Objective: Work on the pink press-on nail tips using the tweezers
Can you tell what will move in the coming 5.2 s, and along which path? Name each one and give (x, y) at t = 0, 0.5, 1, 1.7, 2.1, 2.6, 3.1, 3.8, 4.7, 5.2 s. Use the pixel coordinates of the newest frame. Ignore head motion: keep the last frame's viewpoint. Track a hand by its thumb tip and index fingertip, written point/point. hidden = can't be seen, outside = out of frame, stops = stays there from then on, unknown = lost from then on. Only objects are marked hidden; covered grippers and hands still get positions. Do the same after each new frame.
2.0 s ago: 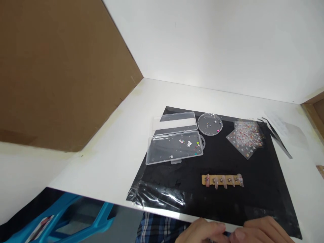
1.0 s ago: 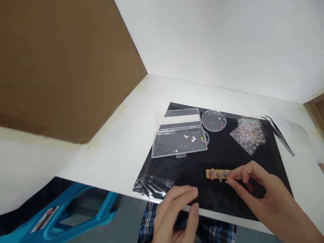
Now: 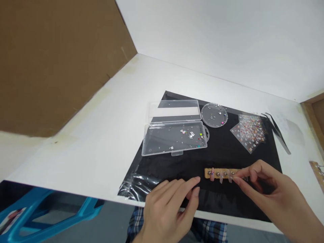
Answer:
left hand: (191, 184)/(200, 180) (190, 184)/(199, 181) (189, 185)/(198, 182) (189, 185)/(198, 181) (190, 185)/(198, 182) (188, 185)/(197, 181) (188, 186)/(197, 182) (189, 185)/(197, 182) (189, 186)/(198, 182) (220, 207)/(225, 190)
right hand: (237, 178)/(259, 188) (236, 178)/(260, 189) (235, 174)/(258, 187) (238, 178)/(258, 189) (237, 179)/(258, 190) (239, 181)/(256, 192) (238, 179)/(253, 191) (239, 177)/(252, 190) (238, 182)/(251, 191) (240, 176)/(239, 178)

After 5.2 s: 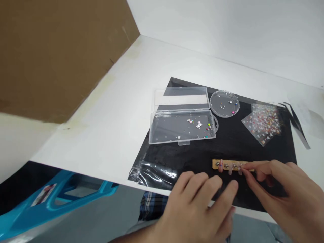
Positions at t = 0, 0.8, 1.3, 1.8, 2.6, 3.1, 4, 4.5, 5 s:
left hand: (229, 199)/(234, 182) (243, 192)/(240, 171) (248, 196)/(240, 170) (248, 194)/(240, 171) (240, 183)/(238, 169) (233, 182)/(235, 175) (178, 167)/(188, 160) stops
right hand: (253, 170)/(250, 172) (256, 170)/(253, 176) (255, 170)/(246, 166) (260, 180)/(246, 171) (259, 182)/(244, 172) (258, 184)/(245, 170) (257, 185)/(243, 172) (252, 185)/(241, 180) (246, 182)/(236, 173)

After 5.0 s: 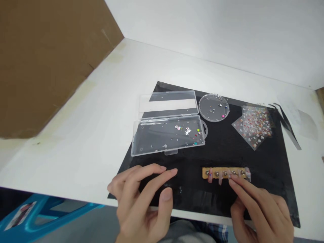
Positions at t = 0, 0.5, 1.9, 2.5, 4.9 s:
left hand: (162, 182)/(174, 172) (161, 183)/(173, 172) (153, 167)/(165, 165) (152, 167)/(159, 161) (158, 165)/(167, 158)
right hand: (238, 191)/(227, 182) (244, 191)/(234, 180) (303, 132)/(307, 121) (283, 127)/(290, 124) unknown

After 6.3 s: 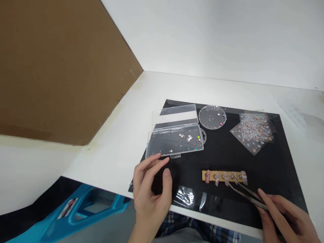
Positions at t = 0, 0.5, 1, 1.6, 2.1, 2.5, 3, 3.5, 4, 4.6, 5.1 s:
left hand: (164, 167)/(169, 160) (163, 167)/(169, 161) (163, 167)/(169, 161) (163, 166)/(169, 160) (180, 188)/(188, 180) (220, 207)/(226, 186) (223, 206)/(225, 183) (224, 205)/(226, 182) (223, 203)/(226, 182) (221, 200)/(225, 181) (215, 199)/(221, 181)
right hand: (259, 208)/(260, 193) (261, 209)/(257, 199) (264, 214)/(260, 206) (265, 215)/(254, 211) (262, 217)/(256, 205) (265, 215)/(259, 205) (265, 216)/(259, 205) (268, 215)/(262, 202) (264, 218)/(258, 211) (267, 220)/(258, 217) (265, 220)/(257, 215)

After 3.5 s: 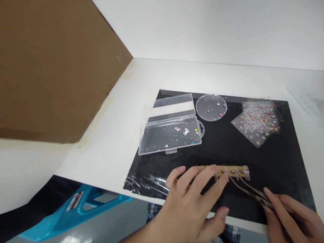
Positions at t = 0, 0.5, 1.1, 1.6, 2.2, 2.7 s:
curved black tweezers: (257, 194) (257, 194) (256, 195) (256, 195) (289, 195) (303, 196)
left hand: (224, 206)/(226, 178) (223, 203)/(226, 179) (221, 201)/(225, 178) (214, 200)/(222, 178) (162, 161)/(161, 172) (119, 156)/(120, 154)
right hand: (270, 207)/(265, 195) (266, 210)/(260, 204) (268, 211)/(260, 210) (266, 212)/(259, 207) (287, 206)/(305, 194) (296, 204)/(307, 182)

